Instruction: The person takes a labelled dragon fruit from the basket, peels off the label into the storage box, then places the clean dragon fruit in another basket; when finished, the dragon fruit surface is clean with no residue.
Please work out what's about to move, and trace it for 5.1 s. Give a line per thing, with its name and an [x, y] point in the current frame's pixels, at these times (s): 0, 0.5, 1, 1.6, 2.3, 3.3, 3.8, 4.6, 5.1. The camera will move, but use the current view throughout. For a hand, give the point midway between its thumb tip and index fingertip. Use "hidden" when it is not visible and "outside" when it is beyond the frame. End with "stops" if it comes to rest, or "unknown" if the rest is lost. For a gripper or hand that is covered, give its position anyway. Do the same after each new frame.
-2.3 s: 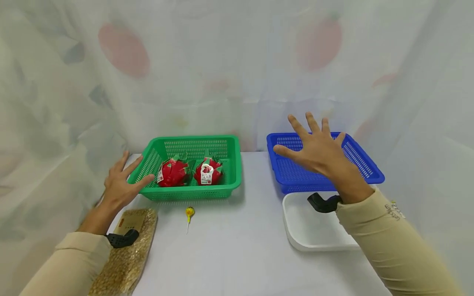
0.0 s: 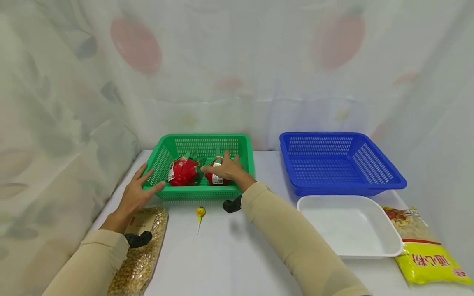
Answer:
red dragon fruit: [219, 173] [219, 171] [220, 170] [221, 157] [230, 193] [247, 232] [249, 231] stops
white and red fruit label: [218, 173] [217, 170] [220, 166] [224, 157] [238, 195] [258, 227] [260, 225] stops
right hand: [210, 158] [209, 167] [213, 165] [215, 153] [229, 188] [252, 226] [255, 222] stops

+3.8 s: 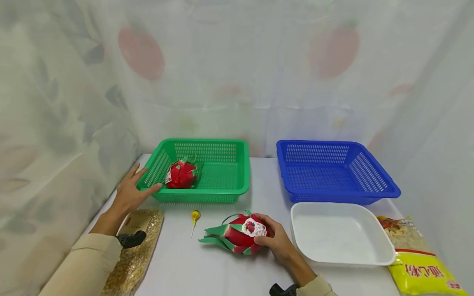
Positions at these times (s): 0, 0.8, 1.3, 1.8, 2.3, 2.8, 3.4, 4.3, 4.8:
left hand: [146, 175] [167, 195] [207, 219] [228, 223] [239, 227] [242, 231] stops
right hand: [249, 226] [249, 226] [249, 227] [249, 226] [249, 226] [250, 222] [239, 213] [243, 225] [251, 221]

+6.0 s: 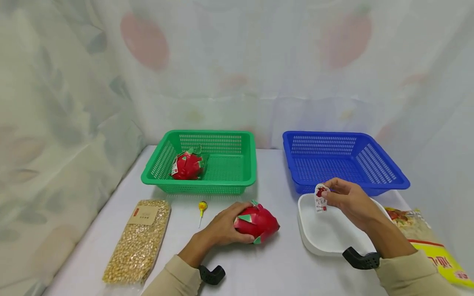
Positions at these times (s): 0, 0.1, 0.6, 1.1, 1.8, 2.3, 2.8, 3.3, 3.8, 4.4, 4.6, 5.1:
red dragon fruit: [256, 223] [256, 223] [256, 223] [256, 224] [256, 223] [257, 224] [256, 224] [256, 224] [256, 224] [267, 214] [277, 197] [313, 169]
white and red fruit label: [321, 197] [322, 202] [315, 222] stops
left hand: [248, 222] [248, 222] [248, 222] [248, 222] [248, 222] [248, 223] [247, 223] [247, 224] [248, 225] [259, 214] [269, 197] [308, 166]
right hand: [317, 194] [318, 198] [312, 217] [310, 225] [311, 215] [325, 200] [365, 172] [386, 167] [386, 174] [386, 177] stops

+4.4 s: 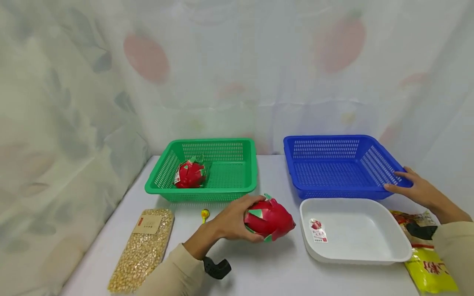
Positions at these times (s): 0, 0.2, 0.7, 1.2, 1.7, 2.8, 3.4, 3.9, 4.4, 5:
red dragon fruit: [270, 220] [279, 202] [314, 173] [337, 168] [337, 177] [348, 176] [364, 174] stops
left hand: [261, 220] [270, 203] [308, 170] [332, 166] [333, 176] [340, 173] [352, 167] [334, 148] [303, 141] [262, 139]

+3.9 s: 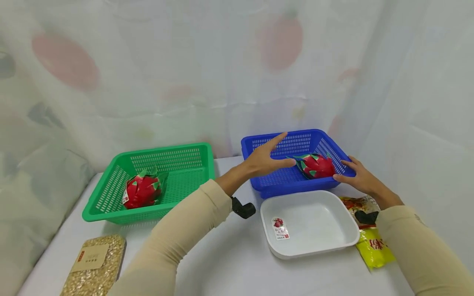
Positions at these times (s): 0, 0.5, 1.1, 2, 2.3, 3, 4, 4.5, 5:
left hand: [288, 146] [256, 142] [213, 145] [120, 171] [102, 181] [101, 196] [102, 201] stops
right hand: [336, 169] [337, 169] [336, 169] [338, 170] [339, 170] [339, 170] [342, 163] [327, 154] [305, 149]

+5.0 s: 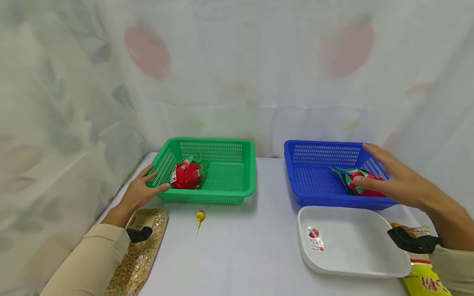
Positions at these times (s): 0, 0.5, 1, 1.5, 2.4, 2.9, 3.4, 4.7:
red dragon fruit: [187, 175] [187, 175] [187, 175] [187, 175] [187, 175] [187, 175] [185, 175] [205, 177]
right hand: [356, 161] [323, 153] [276, 151] [234, 153] [189, 159] [181, 162] [178, 168] [201, 170]

